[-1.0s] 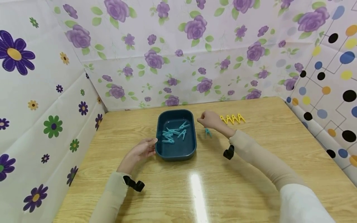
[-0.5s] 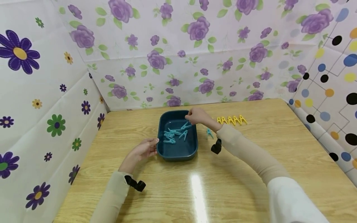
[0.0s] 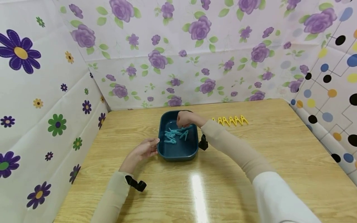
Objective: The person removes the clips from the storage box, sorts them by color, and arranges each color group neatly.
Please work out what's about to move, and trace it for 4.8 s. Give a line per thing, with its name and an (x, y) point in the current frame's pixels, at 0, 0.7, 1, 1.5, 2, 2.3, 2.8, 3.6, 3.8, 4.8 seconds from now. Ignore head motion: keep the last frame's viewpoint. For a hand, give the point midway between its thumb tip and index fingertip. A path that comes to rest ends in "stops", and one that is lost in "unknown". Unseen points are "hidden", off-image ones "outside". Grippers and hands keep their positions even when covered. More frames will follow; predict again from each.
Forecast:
teal clothes clip: (177, 132) (176, 131) (176, 129) (177, 124) (181, 120) (184, 116) (192, 115) (208, 120) (211, 121) (217, 130)
right hand: (177, 127) (177, 131) (178, 130) (180, 125) (183, 124) (185, 118) (192, 117) (208, 123) (211, 125) (216, 134)

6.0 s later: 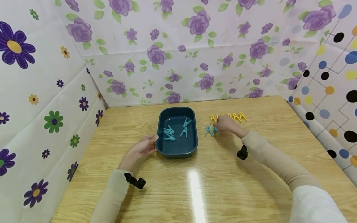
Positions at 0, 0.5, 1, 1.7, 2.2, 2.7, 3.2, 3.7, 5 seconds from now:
teal clothes clip: (185, 131) (185, 131) (185, 131) (185, 131) (181, 133) (178, 130) (176, 124) (180, 111) (214, 123)
right hand: (214, 126) (202, 117) (192, 117) (179, 126) (179, 132) (179, 132) (180, 127) (181, 113) (213, 125)

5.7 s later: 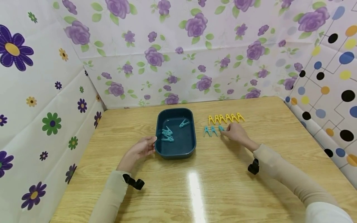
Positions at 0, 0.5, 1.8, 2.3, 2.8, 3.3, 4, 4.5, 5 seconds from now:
teal clothes clip: (184, 123) (184, 123) (184, 123) (184, 123) (184, 123) (184, 123) (182, 124) (174, 121) (174, 120)
right hand: (222, 133) (221, 132) (213, 121) (203, 119) (192, 115) (179, 119) (179, 123) (175, 123) (174, 122)

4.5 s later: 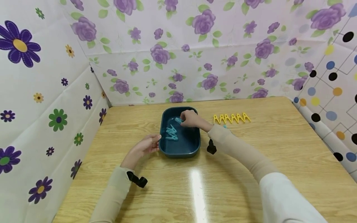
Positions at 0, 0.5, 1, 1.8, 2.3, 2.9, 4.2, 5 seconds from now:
teal clothes clip: (178, 120) (179, 119) (193, 115) (220, 120) (232, 126) (232, 128) stops
right hand: (180, 122) (178, 121) (192, 116) (217, 123) (230, 130) (231, 130) (224, 118) (210, 114)

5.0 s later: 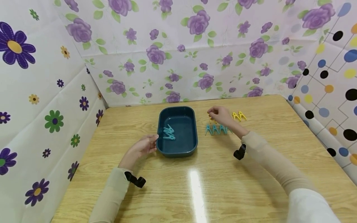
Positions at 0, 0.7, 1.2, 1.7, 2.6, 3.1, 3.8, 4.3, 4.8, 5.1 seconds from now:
teal clothes clip: (170, 129) (170, 129) (170, 129) (170, 129) (174, 132) (176, 132) (175, 125) (182, 116) (190, 111) (197, 112)
right hand: (206, 113) (186, 115) (174, 117) (167, 125) (175, 129) (181, 132) (176, 125) (183, 117) (190, 114) (196, 116)

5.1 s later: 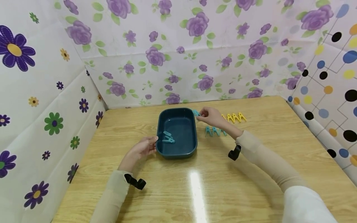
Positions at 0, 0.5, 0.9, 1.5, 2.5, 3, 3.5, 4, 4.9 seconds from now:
teal clothes clip: (196, 113) (215, 116) (227, 119) (235, 125) (235, 128) (234, 130) (234, 130) (234, 130) hidden
right hand: (196, 117) (213, 119) (225, 124) (234, 128) (236, 125) (230, 118) (222, 116) (216, 113) (184, 115)

